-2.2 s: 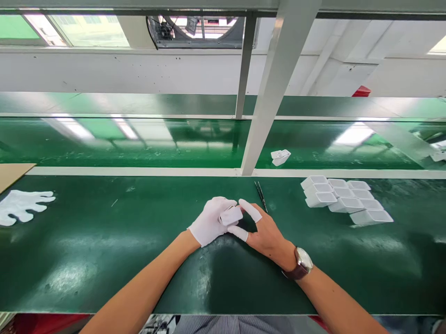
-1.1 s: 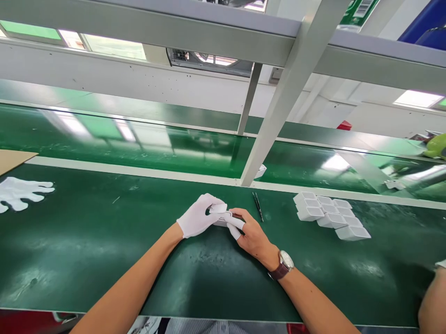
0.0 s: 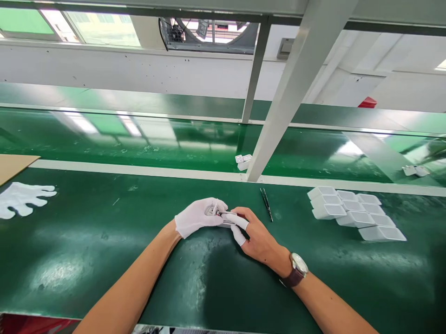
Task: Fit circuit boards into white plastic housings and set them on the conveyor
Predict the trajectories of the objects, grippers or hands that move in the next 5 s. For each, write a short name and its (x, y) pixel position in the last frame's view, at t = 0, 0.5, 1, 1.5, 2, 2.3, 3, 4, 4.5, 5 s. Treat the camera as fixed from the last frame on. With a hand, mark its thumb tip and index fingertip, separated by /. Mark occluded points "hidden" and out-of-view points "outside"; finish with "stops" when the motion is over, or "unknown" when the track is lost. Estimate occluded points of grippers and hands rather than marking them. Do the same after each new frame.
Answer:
left hand: (225, 220)/(224, 213) (224, 223)/(222, 214) (223, 223)/(223, 213) (224, 223)/(224, 213) (220, 220)/(223, 211) (219, 231)/(224, 207) (231, 223)/(229, 210) stops
right hand: (235, 227)/(223, 214) (235, 228)/(221, 214) (236, 227)/(226, 214) (235, 228)/(222, 217) (236, 228)/(223, 217) (236, 228)/(223, 217) (241, 225)/(235, 215) (241, 227)/(233, 216) (242, 226)/(231, 215) (240, 225)/(229, 214)

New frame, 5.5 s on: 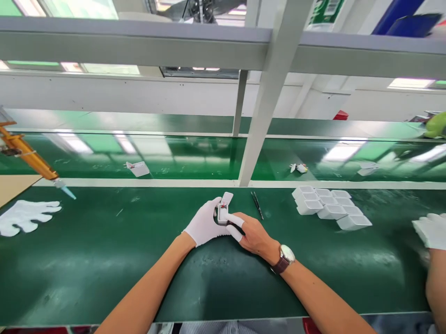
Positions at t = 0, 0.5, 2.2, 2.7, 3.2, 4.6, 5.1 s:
white plastic housing with wired cap: (223, 212) (207, 181) (103, 171) stops
white plastic housing: (310, 207) (310, 207) (227, 213) (222, 209) (224, 207) (208, 204) (216, 213)
circuit board with wired cap: (300, 168) (300, 168) (300, 168) (257, 166) (265, 178) (237, 227) (230, 216)
left hand: (227, 228)/(222, 203) (211, 189)/(204, 180) (234, 226)/(231, 204) (226, 222)/(224, 202) (228, 221)/(224, 200) (216, 214)/(212, 196) (219, 220)/(220, 202)
right hand: (229, 227)/(221, 216) (227, 235)/(220, 228) unknown

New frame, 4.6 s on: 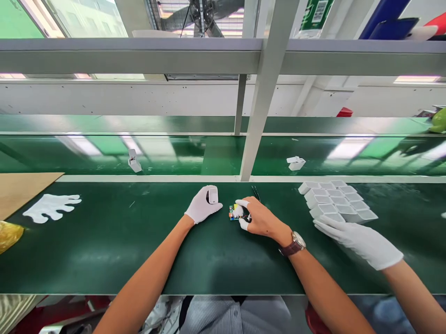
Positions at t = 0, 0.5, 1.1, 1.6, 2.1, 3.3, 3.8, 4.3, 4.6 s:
white plastic housing: (213, 196) (219, 203) (222, 208) stops
circuit board with wired cap: (238, 212) (232, 201) stops
left hand: (219, 205)/(216, 189) (222, 210)/(223, 193) (223, 213)/(228, 194) (224, 213)/(229, 196) (228, 212)/(229, 199) (235, 211)/(234, 203) (232, 212)/(231, 197) stops

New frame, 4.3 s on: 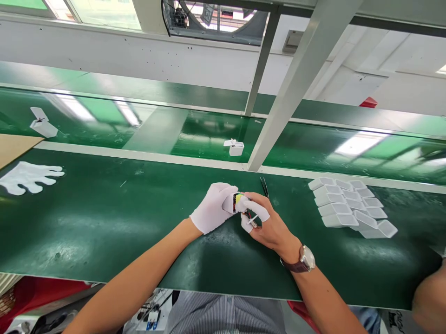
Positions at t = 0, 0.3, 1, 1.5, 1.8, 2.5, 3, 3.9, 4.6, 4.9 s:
white plastic housing: (229, 203) (229, 202) (230, 203) (230, 206) (231, 205) (230, 205) (231, 206) (228, 194) (224, 200) (228, 203)
circuit board with wired cap: (240, 203) (240, 201) (240, 204) (241, 205) (241, 205) (240, 204) (238, 205) (231, 192) (224, 197) (226, 200)
left hand: (236, 205)/(239, 190) (236, 205)/(238, 189) (239, 212)/(239, 193) (237, 210)/(239, 193) (240, 209)/(241, 197) (242, 208)/(240, 200) (239, 208)/(241, 197) (230, 201)/(228, 190) (230, 206)/(230, 187) (222, 195)/(227, 187)
right hand: (247, 215)/(241, 200) (247, 214)/(241, 198) (248, 216)/(243, 197) (251, 217)/(245, 200) (251, 217)/(245, 199) (248, 216)/(243, 198) (245, 218)/(241, 197) (244, 204)/(240, 203) (240, 209)/(232, 198) (239, 210)/(231, 200)

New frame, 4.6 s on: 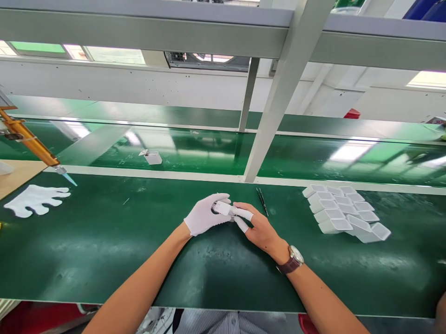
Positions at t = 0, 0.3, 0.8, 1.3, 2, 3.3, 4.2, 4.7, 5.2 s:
white plastic housing: (223, 212) (226, 214) (227, 213) (228, 213) (228, 214) (229, 214) (233, 213) (236, 214) (231, 217)
left hand: (229, 217)/(228, 199) (221, 207)/(225, 199) (228, 210)/(226, 206) (227, 212)/(227, 207) (223, 218)/(224, 207) (229, 223)/(228, 209) (230, 221)/(230, 209) (231, 217)/(235, 210) (234, 215)/(238, 206)

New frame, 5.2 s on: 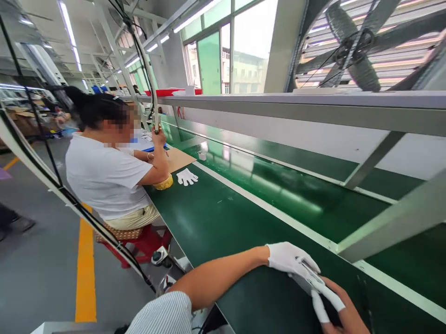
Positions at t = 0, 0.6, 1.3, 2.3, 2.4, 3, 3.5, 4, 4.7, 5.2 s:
white plastic housing: (307, 281) (305, 285) (309, 278) (309, 276) (309, 277) (309, 276) (315, 276) stops
left hand: (312, 282)/(320, 275) (312, 282)/(318, 274) (304, 285)/(309, 267) (293, 272)/(304, 263) (294, 272)/(304, 264) (298, 274)/(301, 264) (308, 276)/(311, 263) (306, 271)/(311, 264) (303, 279)/(305, 268) (303, 277)/(306, 267)

